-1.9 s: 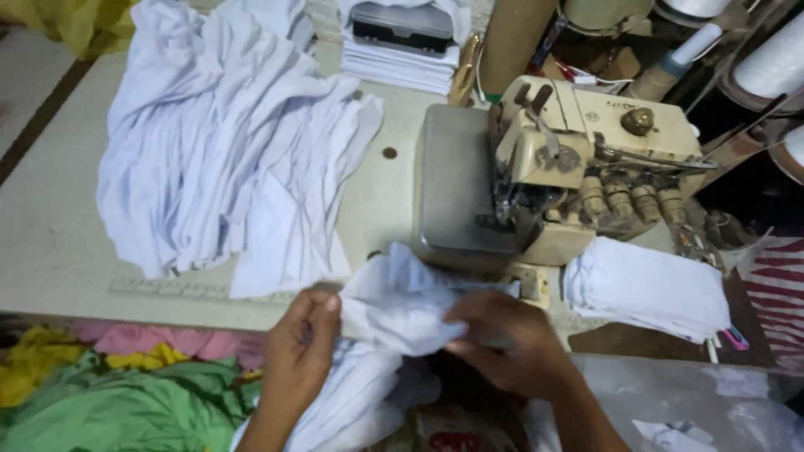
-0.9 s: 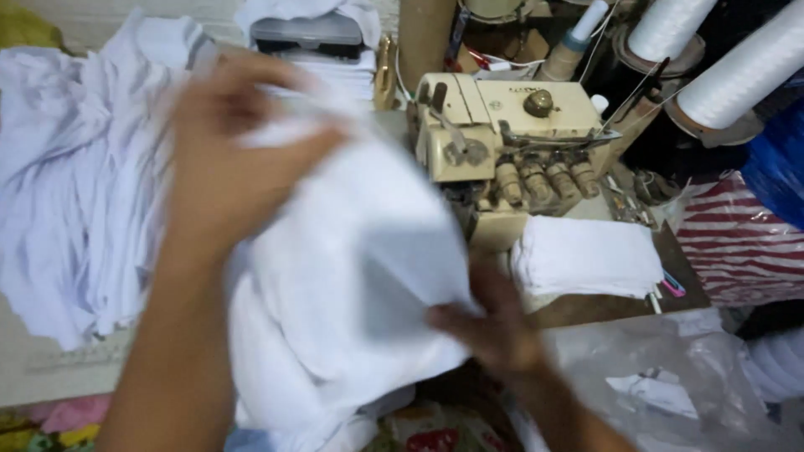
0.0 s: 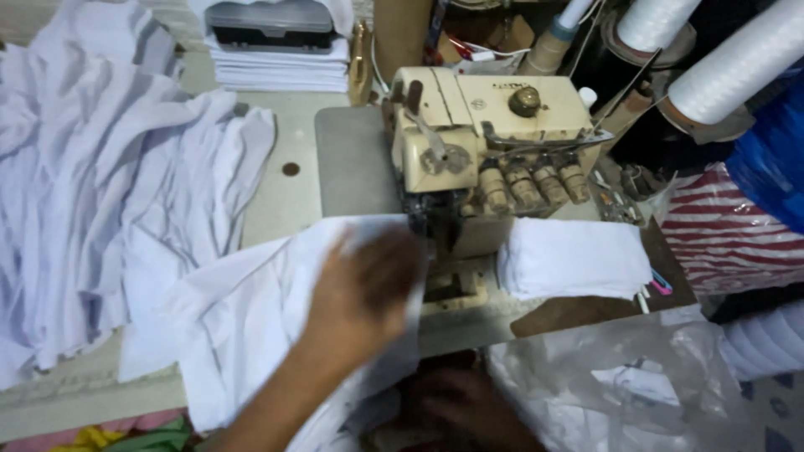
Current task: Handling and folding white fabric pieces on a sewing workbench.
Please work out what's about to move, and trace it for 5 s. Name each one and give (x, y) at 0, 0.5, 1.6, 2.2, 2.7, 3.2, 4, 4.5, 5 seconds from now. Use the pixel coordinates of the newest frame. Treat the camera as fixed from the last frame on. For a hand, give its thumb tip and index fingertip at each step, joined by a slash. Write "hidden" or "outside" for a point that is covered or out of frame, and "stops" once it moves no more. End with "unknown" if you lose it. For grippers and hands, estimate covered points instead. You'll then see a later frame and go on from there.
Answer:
white fabric garment piece: (289, 326) (308, 308) (308, 308) (308, 308) (308, 308) (308, 308) (289, 317) (308, 307) (305, 299)
white fabric strip: (578, 256) (578, 256) (621, 213) (593, 255) (588, 260) (430, 304) (411, 329) (412, 301) (406, 297)
left hand: (409, 288)/(422, 254) (526, 294)/(547, 267) (539, 259)/(564, 231) (548, 264)/(548, 258) (546, 263)/(541, 255) (428, 230)/(427, 211) (442, 290)/(434, 234) (406, 365)/(431, 339) (386, 396)/(412, 383)
right hand: (428, 400)/(420, 386) (621, 282)/(621, 264) (677, 212)/(680, 199) (648, 255)/(645, 254) (638, 257)/(640, 248) (435, 378)/(446, 316) (403, 391)/(418, 395) (420, 408)/(439, 385) (408, 393)/(398, 377)

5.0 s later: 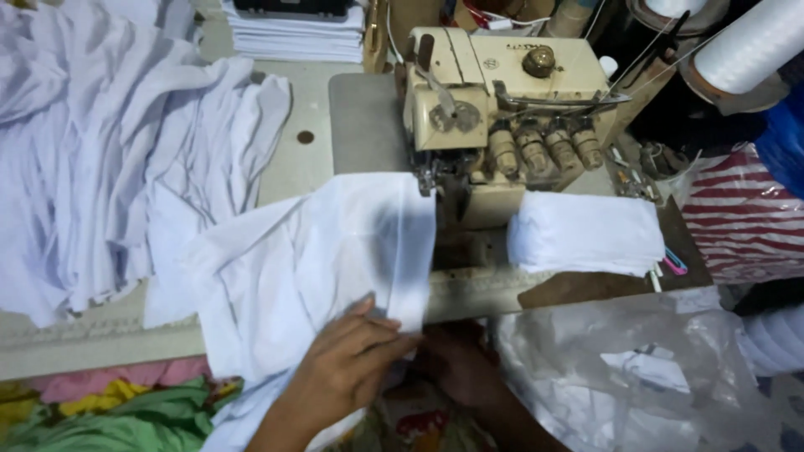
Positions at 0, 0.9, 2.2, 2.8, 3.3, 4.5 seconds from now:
white fabric garment piece: (314, 264) (310, 267) (331, 265) (332, 191) (337, 222) (287, 397)
white fabric strip: (412, 264) (419, 267) (437, 280) (418, 180) (364, 102) hidden
left hand: (387, 351)/(413, 340) (404, 372)/(416, 357) (417, 271)/(447, 247) (407, 250)/(420, 242) (367, 180)/(394, 154) (111, 268)/(116, 270)
right hand: (411, 359)/(402, 344) (436, 351)/(441, 346) (467, 385)/(434, 382) (448, 251)/(431, 247) (476, 263)/(477, 251) outside/(251, 444)

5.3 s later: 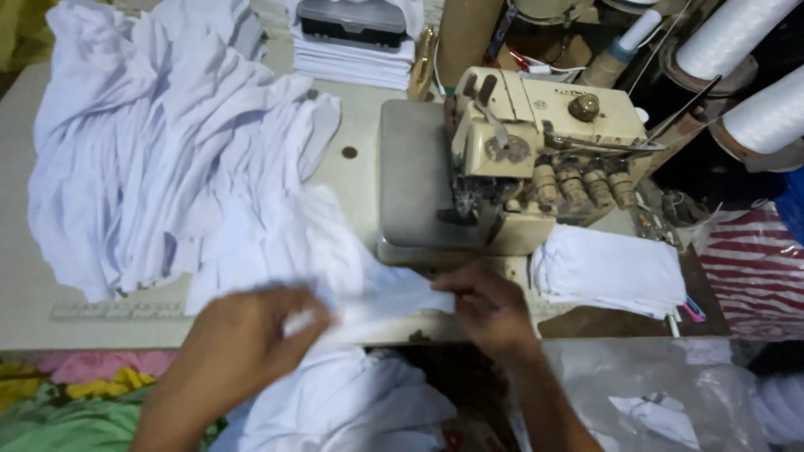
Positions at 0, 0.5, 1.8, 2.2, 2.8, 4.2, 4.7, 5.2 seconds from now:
white fabric garment piece: (327, 270) (342, 286) (295, 247) (360, 280) (340, 278) (322, 266) stops
white fabric strip: (609, 269) (609, 269) (609, 269) (609, 269) (609, 269) (609, 269) (620, 268) (679, 253)
left hand: (337, 319)/(328, 305) (382, 354)/(384, 357) (244, 190)/(223, 130) (423, 216)/(412, 178) (444, 251)/(452, 214) (552, 280)/(585, 261) (568, 263)/(608, 235) (622, 278)/(644, 257)
right hand: (443, 306)/(436, 288) (409, 311)/(422, 278) (418, 351)/(433, 343) (407, 370)/(398, 369) (440, 385)/(432, 378) (654, 297)/(657, 283) (646, 289)/(659, 279) (768, 252)/(773, 242)

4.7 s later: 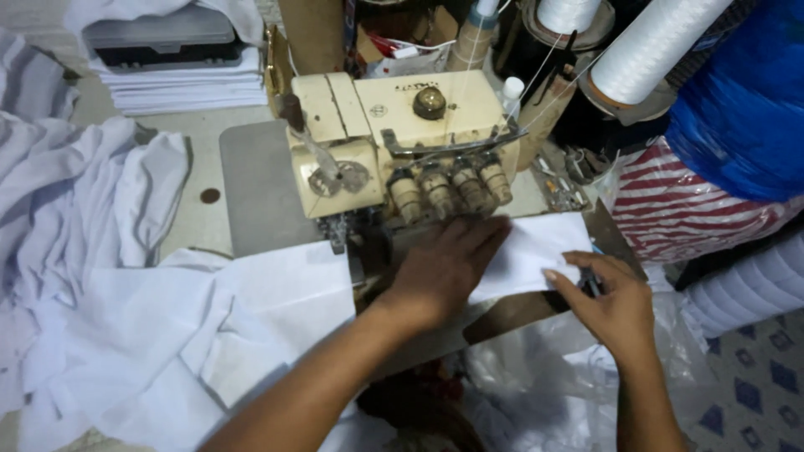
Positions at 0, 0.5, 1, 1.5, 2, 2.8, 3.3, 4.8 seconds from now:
white fabric garment piece: (214, 339) (214, 339) (214, 339) (214, 339) (214, 339) (216, 352) (232, 343) (220, 361)
white fabric strip: (530, 254) (577, 230) (534, 251) (535, 268) (407, 329) (349, 362) (344, 341) (345, 360)
left hand: (473, 268)/(503, 231) (512, 290)/(528, 263) (477, 289)/(497, 267) (454, 296)/(499, 268) (378, 327)/(405, 291) (361, 315)/(346, 261) (326, 418)/(359, 392) (322, 330)/(337, 295)
right hand: (555, 274)/(566, 258) (655, 211)/(657, 199) (583, 239)/(582, 231) (573, 288)/(576, 258) (465, 372)/(458, 351) (357, 416)/(370, 420) (373, 444)/(388, 384) outside/(357, 446)

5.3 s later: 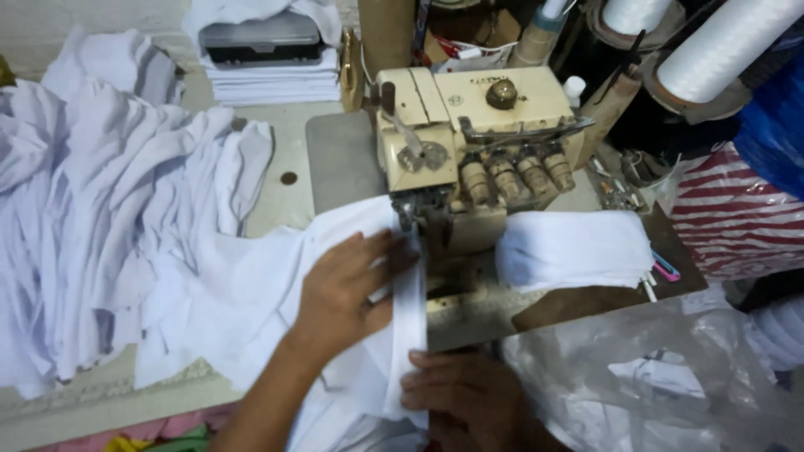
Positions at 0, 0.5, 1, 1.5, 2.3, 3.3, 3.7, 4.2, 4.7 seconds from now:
white fabric garment piece: (301, 308) (313, 285) (312, 242) (326, 245) (337, 309) (325, 317) (342, 318) stops
white fabric strip: (410, 314) (415, 302) (397, 215) (336, 148) (424, 296) (429, 296) (428, 301) (435, 295) (428, 303)
pair of small white sticks: (649, 288) (649, 288) (649, 288) (649, 288) (649, 282) (404, 322) (254, 120) (275, 110) (263, 114)
left hand: (404, 293)/(409, 260) (402, 326)/(427, 299) (389, 275)/(382, 272) (340, 217)/(358, 195) (427, 353)/(445, 328) (432, 335)/(433, 335) (242, 134)/(246, 112) (259, 125)/(252, 100) (263, 307)/(259, 297)
right hand: (431, 422)/(408, 401) (438, 394)/(415, 389) (425, 264)/(415, 262) (566, 294)/(567, 290) (647, 286)/(652, 280) (444, 349)/(442, 324) (447, 310)/(449, 294) (448, 311)/(450, 296) (441, 310)/(440, 301)

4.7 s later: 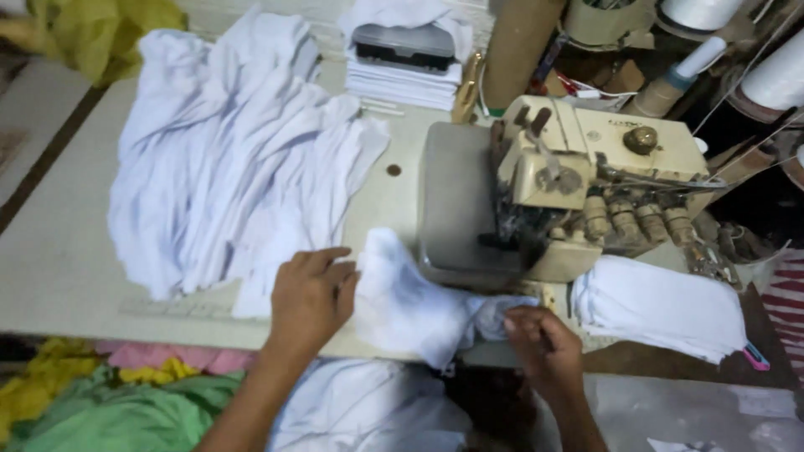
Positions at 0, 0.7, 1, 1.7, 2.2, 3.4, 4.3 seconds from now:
white fabric garment piece: (415, 308) (413, 304) (386, 257) (361, 316) (362, 288) (355, 291) (355, 291)
white fabric strip: (660, 306) (660, 306) (660, 306) (660, 306) (660, 306) (681, 298) (679, 303)
left hand: (354, 274)/(352, 264) (399, 355)/(381, 316) (273, 233)/(264, 203) (465, 260)/(472, 247) (519, 284)/(536, 273) (621, 303)/(653, 264) (626, 299)/(628, 298)
right hand: (509, 324)/(509, 316) (410, 288)/(421, 278) (529, 269)/(548, 249) (438, 409)/(437, 407) (484, 399)/(479, 384) (682, 321)/(711, 300) (742, 332)/(737, 329)

